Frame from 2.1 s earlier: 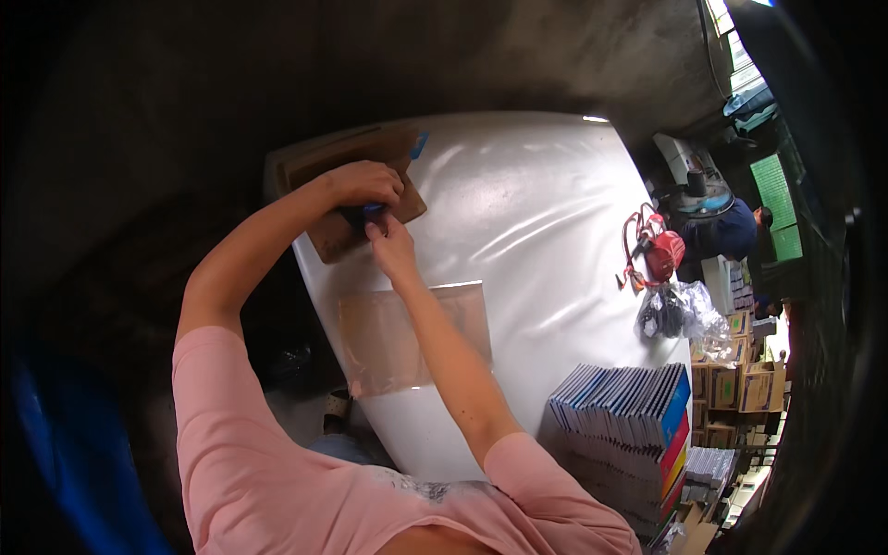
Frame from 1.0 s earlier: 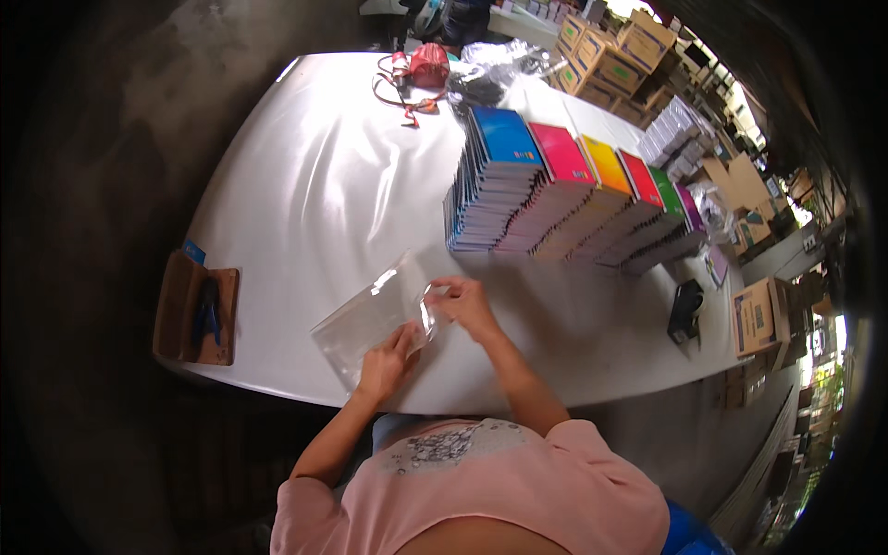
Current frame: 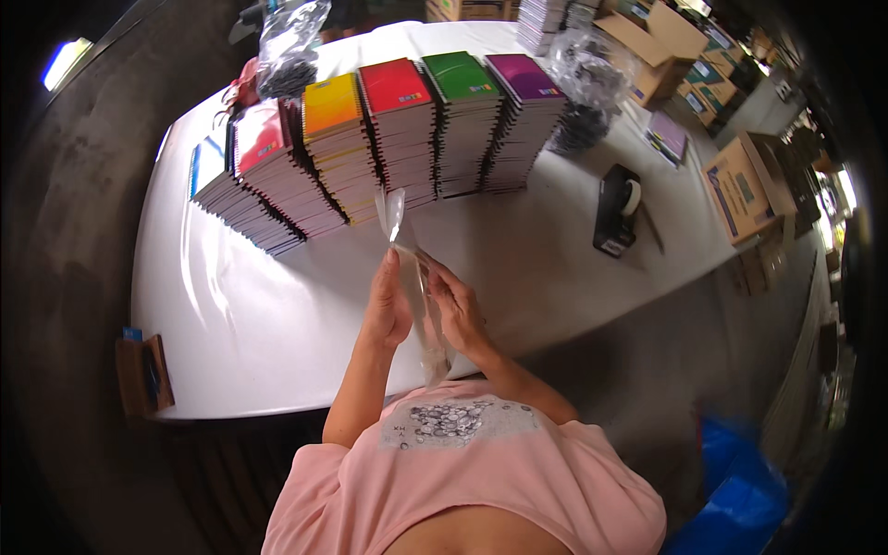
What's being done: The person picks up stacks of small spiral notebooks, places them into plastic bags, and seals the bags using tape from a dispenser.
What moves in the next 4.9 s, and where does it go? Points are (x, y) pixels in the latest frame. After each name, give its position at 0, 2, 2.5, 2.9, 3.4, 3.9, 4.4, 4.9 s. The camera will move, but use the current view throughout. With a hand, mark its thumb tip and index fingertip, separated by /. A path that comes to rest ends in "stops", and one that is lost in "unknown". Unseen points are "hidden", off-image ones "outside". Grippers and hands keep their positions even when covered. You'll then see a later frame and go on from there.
stack of clear plastic sheets: (415, 284) (433, 293) (423, 302) (437, 290) (426, 294) (395, 305) stops
bundle of small spiral notebooks: (209, 160) (209, 160) (209, 160) (209, 160) (209, 160) (209, 160) (220, 151) (202, 228)
left hand: (385, 257)/(412, 248) (415, 271)/(413, 250) (425, 301)/(402, 264) (363, 295)/(333, 262) (432, 307)/(420, 279) (278, 276)/(249, 265) (173, 200)/(204, 192) (196, 234)/(213, 214)
right hand: (427, 281)/(426, 249) (433, 314)/(423, 281) (432, 296)/(425, 280) (521, 256)/(524, 222) (445, 292)/(442, 267) (222, 194)/(199, 159) (230, 174)/(225, 158) (292, 178)/(264, 136)

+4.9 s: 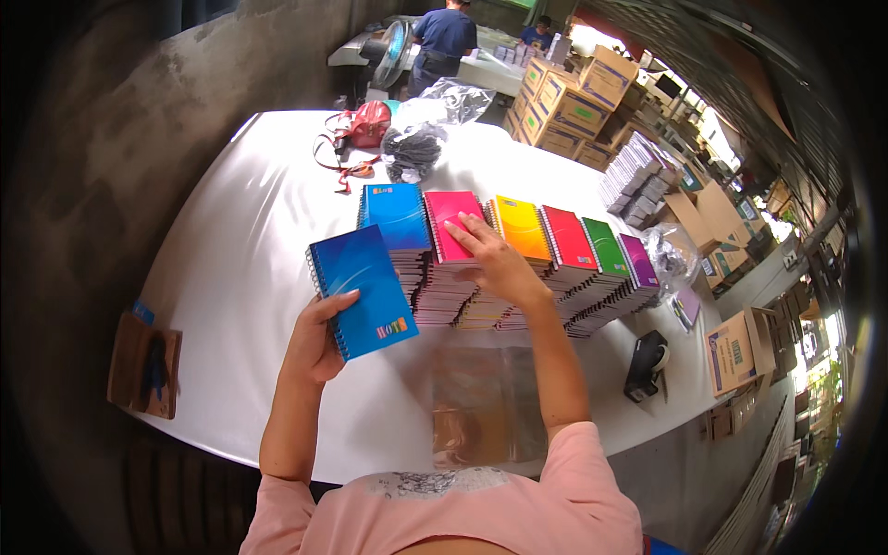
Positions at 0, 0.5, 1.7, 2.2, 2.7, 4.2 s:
bundle of small spiral notebooks: (364, 291) (401, 306) (464, 360) (482, 353) (527, 407) (519, 369)
left hand: (357, 296)/(365, 276) (378, 290)/(408, 280) (451, 358)/(464, 346) (438, 339)/(477, 324) (491, 366)/(529, 369) (494, 380)/(503, 354)
right hand: (453, 278)/(446, 226) (498, 231)/(493, 195) (530, 237)/(523, 223) (536, 363)/(527, 356) (621, 281)/(593, 258) (544, 394)/(534, 382)

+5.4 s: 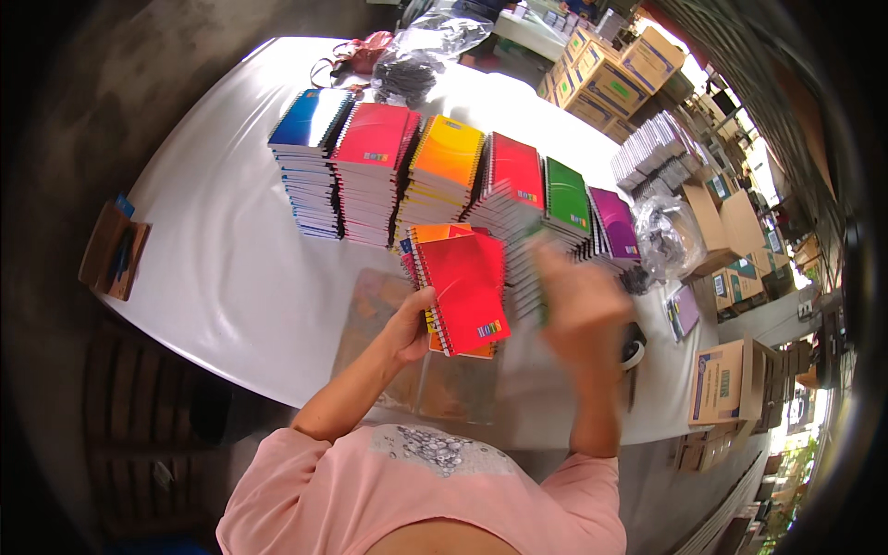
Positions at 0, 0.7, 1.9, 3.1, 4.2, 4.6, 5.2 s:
bundle of small spiral notebooks: (458, 289) (447, 343) (428, 354) (434, 354) (446, 336) (441, 342) (441, 342)
left hand: (430, 288)/(458, 276) (403, 314)/(452, 311) (409, 394)/(393, 310) (433, 384)/(411, 316) (388, 347)/(362, 316) (385, 358)/(371, 328) (368, 344)/(367, 313)
right hand: (544, 289)/(534, 241) (615, 298)/(611, 295) (413, 393)/(469, 325) (419, 375)/(452, 333) (437, 343)/(444, 322) (431, 350)/(439, 333) (431, 349)/(440, 332)

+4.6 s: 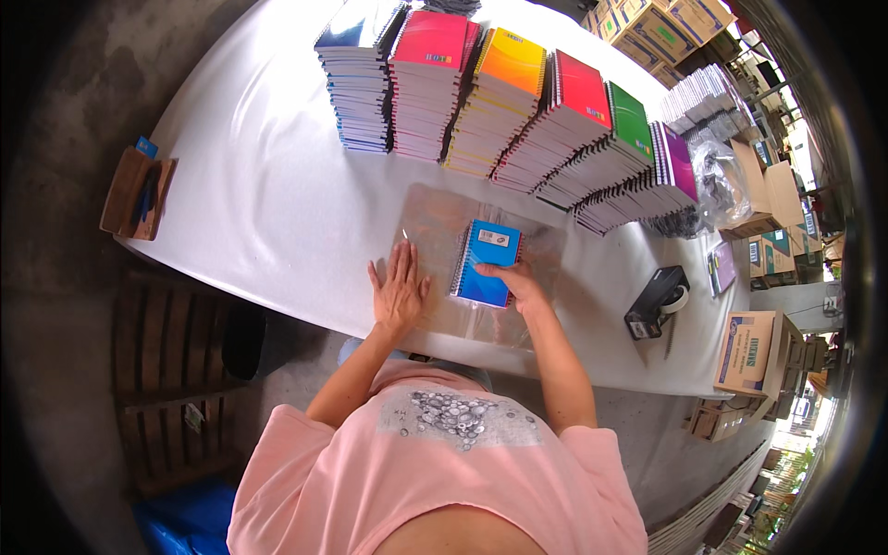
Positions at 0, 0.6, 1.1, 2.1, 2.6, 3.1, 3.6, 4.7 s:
clear plastic wrapping sheet: hidden (468, 266) (470, 267) (476, 268) (479, 267) (477, 267) (482, 275) (490, 272)
left hand: (427, 279)/(412, 248) (410, 265)/(407, 232) (420, 260)/(400, 225) (462, 292)/(467, 224) (495, 318)/(482, 219) (482, 208)/(481, 192) (462, 284)/(477, 260) (490, 296)/(522, 288)
right hand: (477, 270)/(484, 253) (476, 269)/(485, 253) (478, 267)/(484, 253) (474, 267)/(479, 255) (481, 250)/(525, 232) (475, 259)/(505, 235) (509, 275)/(535, 266) (508, 316)/(535, 289)

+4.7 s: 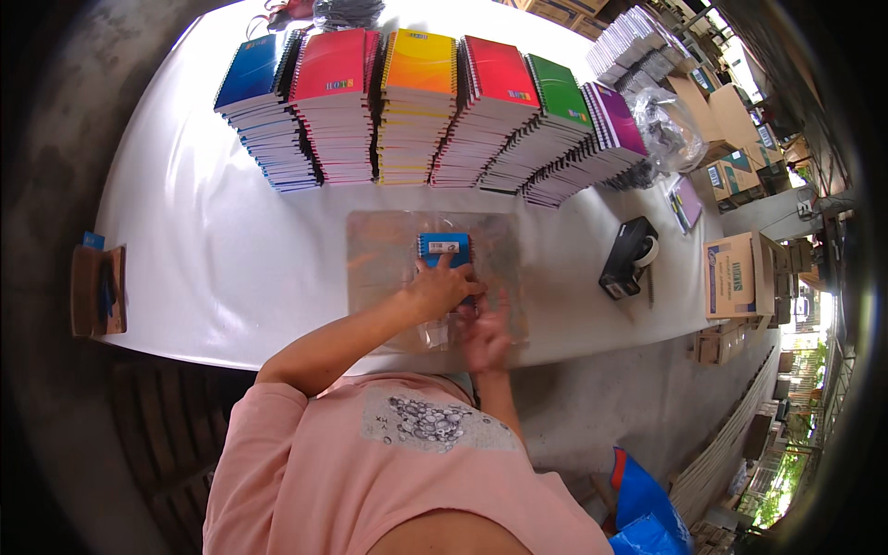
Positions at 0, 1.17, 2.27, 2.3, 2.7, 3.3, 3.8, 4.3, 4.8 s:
left hand: (457, 301)/(487, 283) (445, 311)/(439, 251) (435, 290)/(440, 255) (437, 292)/(443, 257) (425, 289)/(435, 249) (421, 292)/(432, 251) (435, 294)/(441, 251) (438, 293)/(439, 248) (443, 279)/(398, 242)
right hand: (479, 317)/(500, 282) (462, 277)/(455, 272) (447, 323)/(437, 261) (449, 332)/(444, 270) (629, 270)/(624, 276) (643, 285)/(635, 278) (582, 256)/(578, 254) (428, 269)/(446, 267) (491, 258)/(497, 243)

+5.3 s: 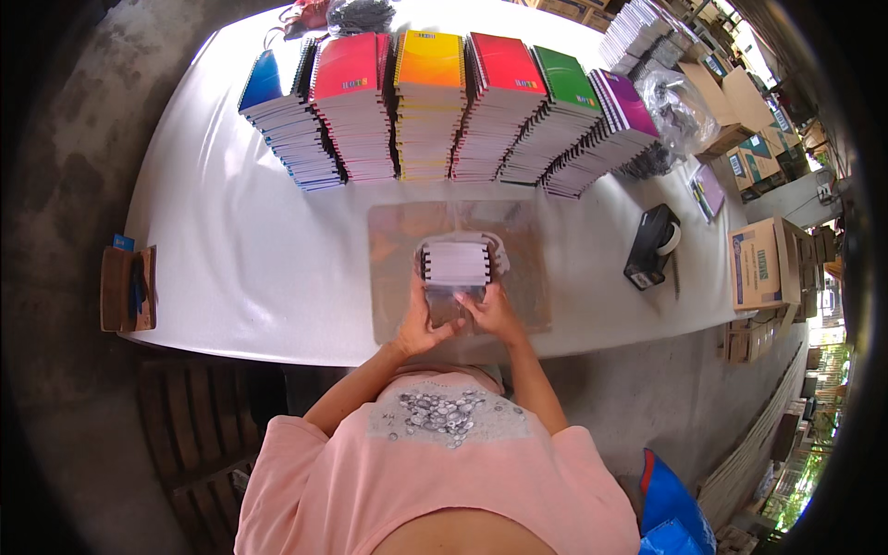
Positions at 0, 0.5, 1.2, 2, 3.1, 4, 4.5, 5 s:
black tape dispenser: (652, 247) (652, 247) (652, 247) (635, 278) stops
left hand: (463, 325)/(421, 257) (424, 305)/(456, 274) (412, 309)/(457, 269) (402, 311)/(455, 274) (398, 319)/(461, 287) (443, 240)/(454, 229) (454, 268)/(451, 246) (451, 275)/(467, 243)
right hand: (457, 298)/(472, 259) (479, 301)/(488, 266) (529, 279)/(538, 249) (636, 292)/(631, 297) (445, 270)/(462, 272) (468, 262)/(475, 230) (465, 263)/(465, 252) (473, 262)/(470, 255)

